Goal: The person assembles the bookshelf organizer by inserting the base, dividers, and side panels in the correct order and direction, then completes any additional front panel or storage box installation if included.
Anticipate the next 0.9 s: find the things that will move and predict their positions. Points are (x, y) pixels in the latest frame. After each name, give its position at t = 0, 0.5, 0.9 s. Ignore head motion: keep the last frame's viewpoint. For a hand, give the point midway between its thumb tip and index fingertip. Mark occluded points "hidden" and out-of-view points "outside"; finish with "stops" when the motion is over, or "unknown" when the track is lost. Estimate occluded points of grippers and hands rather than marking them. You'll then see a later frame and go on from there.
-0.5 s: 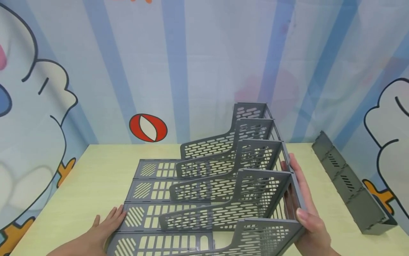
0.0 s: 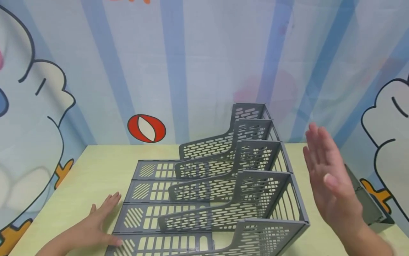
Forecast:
left hand: (129, 208) (136, 185) (141, 182)
right hand: (309, 147) (278, 107) (267, 103)

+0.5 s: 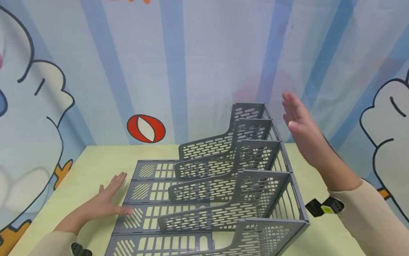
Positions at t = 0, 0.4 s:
right hand: (277, 106) (266, 103)

